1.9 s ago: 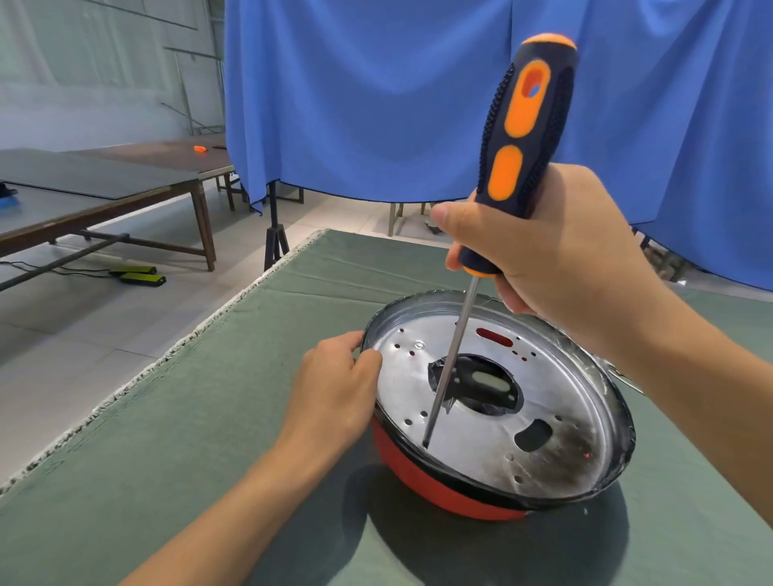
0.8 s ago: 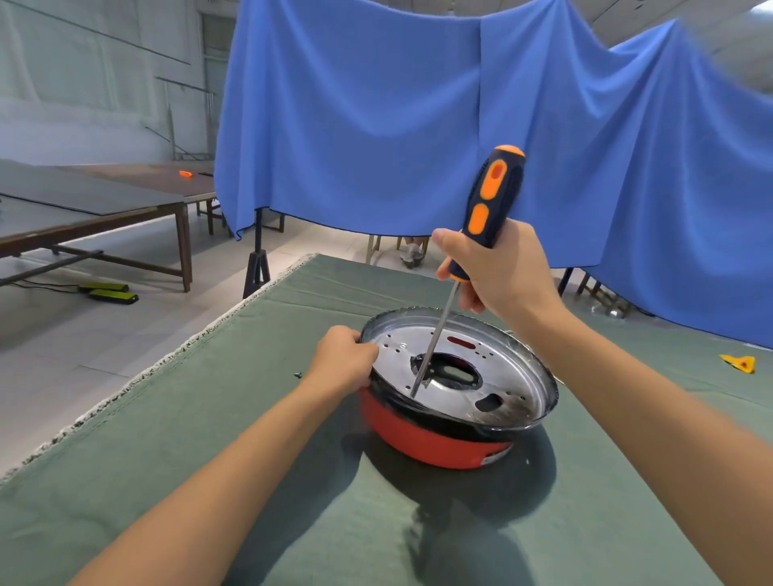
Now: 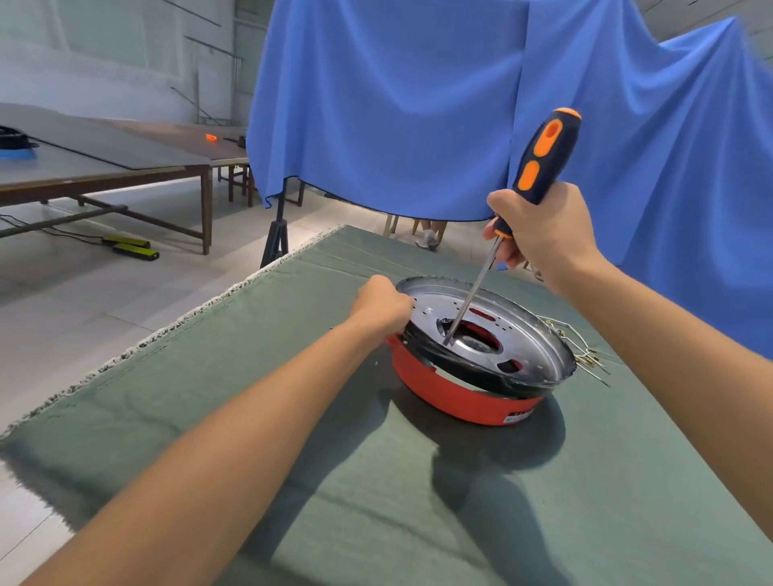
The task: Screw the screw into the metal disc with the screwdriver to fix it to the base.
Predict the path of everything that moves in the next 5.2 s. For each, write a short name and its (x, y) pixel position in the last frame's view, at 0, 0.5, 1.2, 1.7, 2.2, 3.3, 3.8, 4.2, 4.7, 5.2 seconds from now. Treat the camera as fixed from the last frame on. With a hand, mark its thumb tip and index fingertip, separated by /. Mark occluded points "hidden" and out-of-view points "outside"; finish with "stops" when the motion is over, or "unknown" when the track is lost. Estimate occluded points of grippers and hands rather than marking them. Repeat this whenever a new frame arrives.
black and orange screwdriver: (517, 211) (518, 213) (522, 220) (507, 219) (488, 219) (508, 228) (497, 222) stops
left hand: (392, 310)/(393, 307) (392, 311)/(393, 311) (393, 317)/(390, 315) (478, 305)/(467, 301) (468, 304)/(472, 305) (476, 313)/(484, 310) (396, 312)/(411, 288) (401, 321)/(396, 290) (397, 321)/(393, 291) (401, 322)/(400, 294)
right hand: (499, 205)/(498, 221) (501, 208)/(499, 222) (503, 214)/(502, 230) (473, 183)/(492, 226) (470, 187)/(481, 192) (493, 154)/(541, 168) (481, 173)/(500, 167) (483, 146)/(528, 164) (492, 174)/(506, 166) (482, 158)/(526, 171)

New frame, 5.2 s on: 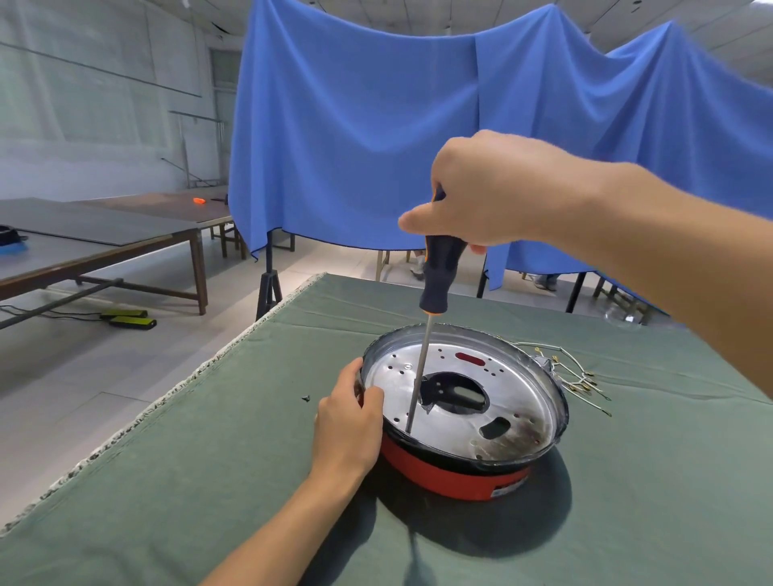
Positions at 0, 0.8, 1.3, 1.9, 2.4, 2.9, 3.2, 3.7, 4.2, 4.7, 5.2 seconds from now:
black and orange screwdriver: (437, 284) (478, 194) (433, 332) (440, 346) (455, 334) (460, 336) (468, 338) (455, 334) (479, 273) (475, 279) (485, 286)
metal disc on red base: (463, 408) (463, 410) (461, 414) (461, 414) (461, 414) (461, 414) (461, 414) (461, 414) (461, 414) (463, 416) (485, 445)
small screw: (306, 398) (306, 398) hidden hidden hidden (351, 281) (354, 299) (344, 275) (351, 299) (382, 283) (375, 317)
left hand: (368, 386)/(367, 353) (369, 380)/(370, 353) (305, 387)/(307, 389) (319, 376)/(315, 384) (364, 292)/(367, 293) (346, 282)/(356, 285) (349, 299)/(355, 304) (339, 269)/(351, 280) (348, 292)/(362, 301) (393, 331)/(398, 354) (407, 353)/(408, 375)
right hand: (407, 221)/(454, 227) (480, 129)/(508, 120) (454, 334)/(462, 319) (442, 364)/(439, 360) (466, 355)/(449, 334) (472, 356)/(448, 331) (476, 356)/(455, 327) (475, 359)/(445, 337) (436, 262)/(431, 267) (438, 265)/(435, 274) (462, 266)/(456, 289)

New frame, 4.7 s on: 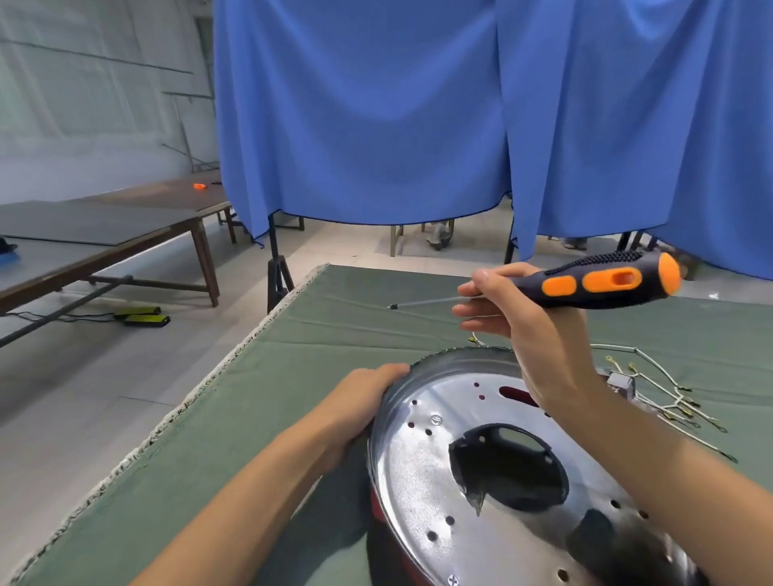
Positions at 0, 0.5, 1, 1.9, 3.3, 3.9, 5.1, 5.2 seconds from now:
black and orange screwdriver: (537, 290) (564, 312) (609, 297) (651, 274) (636, 315) (621, 326) (458, 261) (458, 258)
metal disc on red base: (522, 481) (561, 534) (579, 546) (496, 377) (505, 376) (497, 375) (470, 394) (469, 394)
small screw: (390, 307) (382, 377) (408, 369) (422, 387) (453, 445) (447, 460) (414, 453) (414, 452)
left hand: (412, 364)/(422, 400) (435, 402)/(440, 439) (463, 428)/(454, 460) (380, 360)/(399, 335) (408, 401)/(416, 326) (410, 392)/(408, 324) (394, 353)/(364, 388) (393, 353)/(349, 358)
right hand: (475, 270)/(472, 284) (520, 276)/(512, 318) (564, 260)/(559, 302) (615, 228)/(634, 288) (581, 281)/(614, 335) (553, 298)/(582, 343) (412, 249)/(437, 328) (410, 243)/(435, 329)

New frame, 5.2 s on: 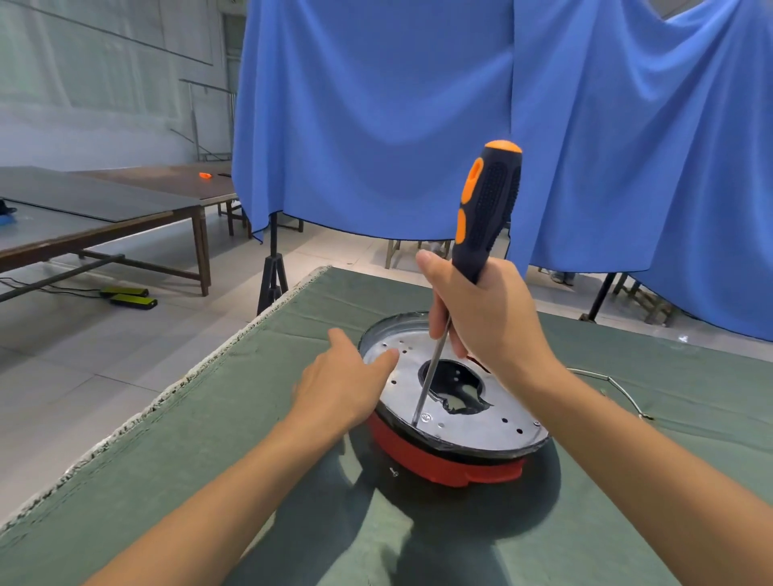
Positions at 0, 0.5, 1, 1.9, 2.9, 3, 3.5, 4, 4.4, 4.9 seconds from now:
black and orange screwdriver: (465, 268) (460, 266) (461, 271) (466, 275) (462, 274) (458, 275) (457, 277) (462, 284) (469, 281) (458, 275)
left hand: (392, 350)/(350, 351) (437, 360)/(446, 370) (440, 369)/(450, 374) (444, 388)/(434, 395) (432, 384)/(431, 403) (431, 386)/(430, 405) (429, 394)/(436, 410) (436, 401)/(433, 410) (377, 378)/(390, 395) (379, 377)/(395, 393)
right hand: (425, 251)/(439, 327) (438, 253)/(432, 254) (445, 224)/(441, 233) (413, 238)/(468, 228) (433, 223)/(446, 216) (431, 231)/(448, 219) (426, 191)/(458, 168) (420, 196)/(489, 185) (432, 196)/(479, 215) (445, 184)/(475, 193)

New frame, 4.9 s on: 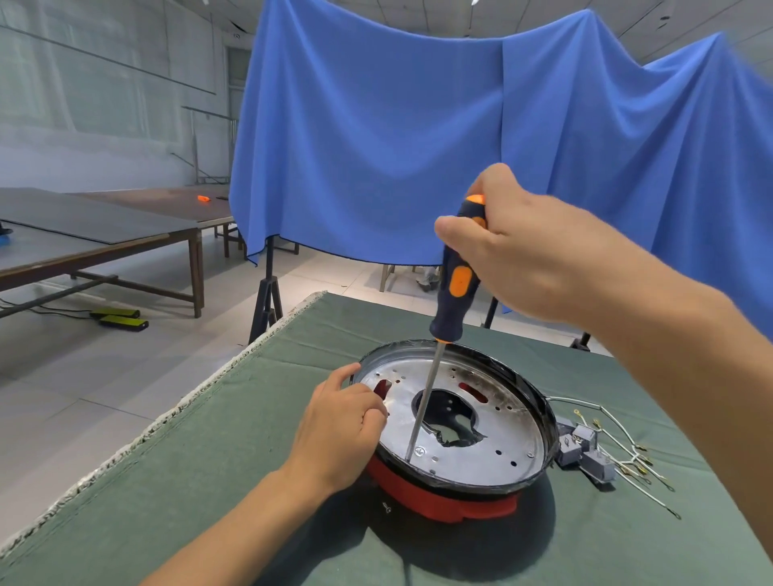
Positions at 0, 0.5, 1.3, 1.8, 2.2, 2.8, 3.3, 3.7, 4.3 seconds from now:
black and orange screwdriver: (452, 312) (447, 318) (445, 314) (450, 312) (482, 240) (423, 391) (404, 415) (405, 416) (406, 410)
left hand: (374, 408)/(389, 424) (372, 407)/(388, 422) (371, 405)/(387, 422) (372, 405)/(386, 420) (372, 403)/(387, 419) (372, 467)/(373, 471) (388, 489)/(392, 479) (366, 474)/(376, 465) (381, 412)/(388, 402)
right hand: (439, 226)/(467, 234) (422, 234)/(444, 249) (421, 243)/(442, 229) (422, 237)/(453, 221) (474, 169)/(503, 152) (450, 393)/(476, 370) (424, 440)/(417, 410) (422, 441)/(417, 416) (426, 436)/(412, 417)

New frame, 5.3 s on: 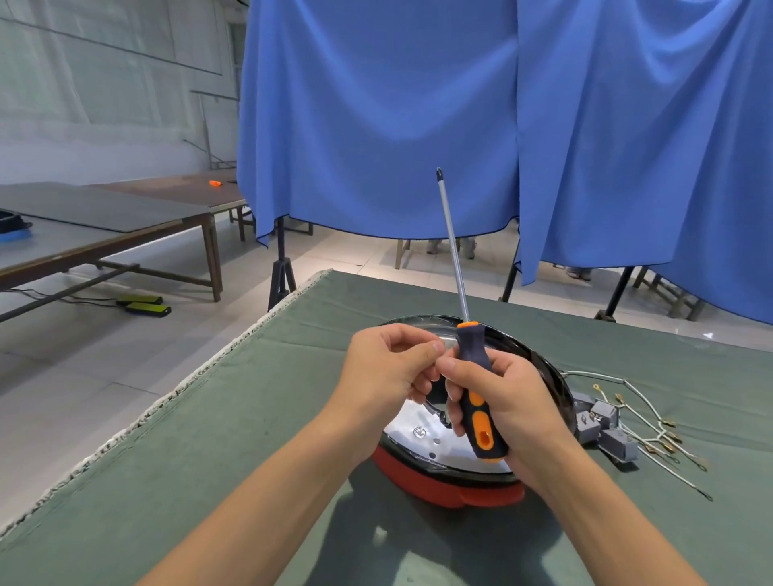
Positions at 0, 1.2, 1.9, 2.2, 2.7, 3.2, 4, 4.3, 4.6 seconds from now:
black and orange screwdriver: (470, 332) (476, 372) (465, 377) (471, 376) (466, 382) (457, 384) (539, 328) (549, 329) (547, 331)
metal disc on red base: (465, 408) (465, 408) (465, 408) (465, 408) (465, 408) (465, 408) (465, 408) (456, 412) (487, 441)
small screw: (446, 350) hidden (316, 302) (323, 297) (328, 307) (314, 323) (363, 303) (389, 296) (384, 313)
left hand: (441, 345)/(442, 351) (325, 304)/(337, 304) (321, 297)/(334, 296) (324, 290)/(334, 288) (326, 299)/(338, 295) (314, 315)/(328, 317) (345, 298)/(383, 330) (355, 350)/(363, 357) (370, 361)/(369, 392)
right hand: (431, 364)/(445, 379) (459, 374)/(464, 358) (444, 386)/(453, 367) (455, 379)/(464, 385) (458, 375)/(466, 405) (491, 395)/(473, 377) (528, 310)/(507, 314) (523, 307)/(517, 307) (517, 311)/(512, 309)

